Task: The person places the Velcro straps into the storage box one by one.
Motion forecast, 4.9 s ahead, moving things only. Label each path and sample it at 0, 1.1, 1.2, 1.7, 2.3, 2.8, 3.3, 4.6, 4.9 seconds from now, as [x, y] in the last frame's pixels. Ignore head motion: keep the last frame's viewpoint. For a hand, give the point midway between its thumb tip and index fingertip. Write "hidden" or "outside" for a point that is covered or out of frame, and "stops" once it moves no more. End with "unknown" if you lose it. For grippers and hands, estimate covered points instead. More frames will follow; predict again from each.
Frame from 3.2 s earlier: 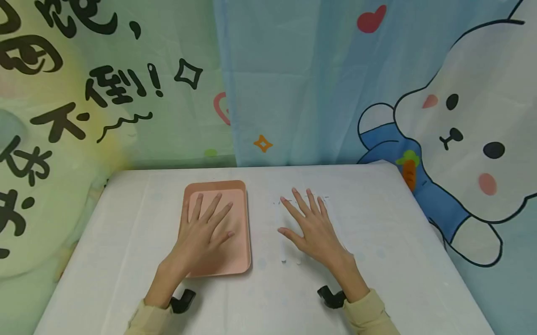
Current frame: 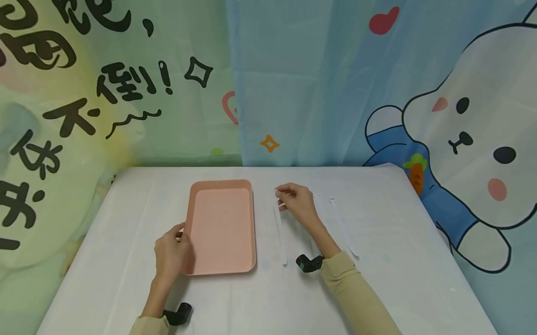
white Velcro strap: [280, 230] [235, 230] [231, 230] [211, 233] [195, 236] stops
right hand: [287, 190] [248, 190] [245, 191] [227, 194] [211, 200] [210, 205] [219, 201] [283, 201] [300, 201]

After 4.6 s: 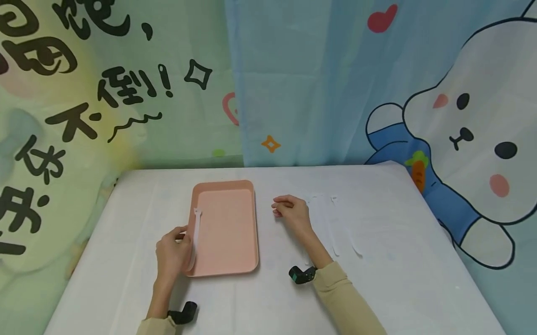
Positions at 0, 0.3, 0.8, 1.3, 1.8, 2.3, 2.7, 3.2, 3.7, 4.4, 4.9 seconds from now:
white Velcro strap: [313, 229] [313, 229] [313, 229] [312, 231] [314, 229] [309, 228] [293, 229] [276, 229] [261, 229] [246, 230] [235, 232]
right hand: [285, 201] [302, 200] [320, 196] [317, 197] [320, 192] [316, 187] [303, 188] [288, 188] [276, 189] [260, 192] [250, 193]

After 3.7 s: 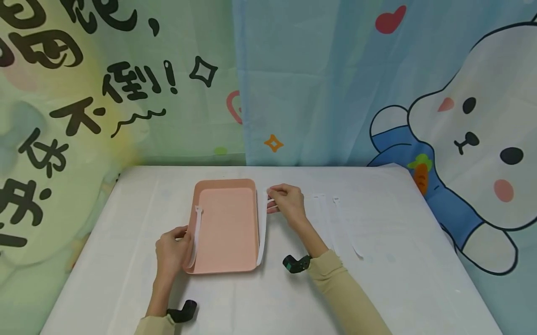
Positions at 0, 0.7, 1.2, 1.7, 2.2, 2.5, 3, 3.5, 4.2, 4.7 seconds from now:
white Velcro strap: [263, 229] [247, 230] [236, 231] [227, 232] [217, 233] [212, 234] [206, 237] stops
right hand: [278, 189] [262, 191] [252, 193] [244, 194] [233, 196] [229, 198] [224, 201] [222, 204] [227, 205] [234, 207]

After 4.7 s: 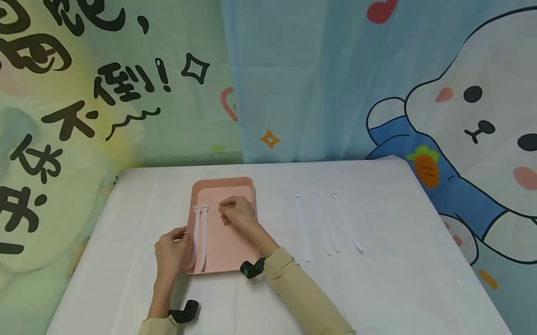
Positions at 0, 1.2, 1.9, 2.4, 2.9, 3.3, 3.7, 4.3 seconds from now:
right hand: [232, 206] [274, 198] [302, 199] [313, 198] stops

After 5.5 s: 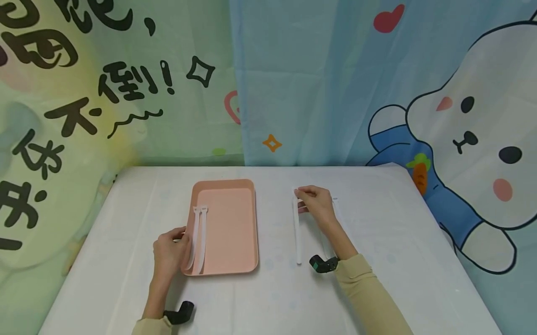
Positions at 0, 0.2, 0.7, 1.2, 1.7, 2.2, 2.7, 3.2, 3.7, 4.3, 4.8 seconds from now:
white Velcro strap: [297, 228] [292, 227] [280, 228] [267, 228] [253, 229] [243, 230] [229, 229] [220, 231] [215, 234] [211, 237] [211, 237]
right hand: [306, 189] [304, 189] [294, 189] [281, 189] [269, 190] [258, 192] [245, 193] [236, 195] [230, 198] stops

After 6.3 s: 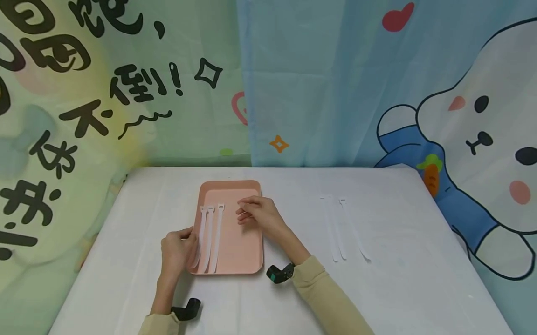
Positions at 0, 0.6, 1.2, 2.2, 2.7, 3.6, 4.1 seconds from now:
right hand: [252, 202] [277, 203] [305, 206] [347, 200] [357, 198] [355, 200] [358, 195]

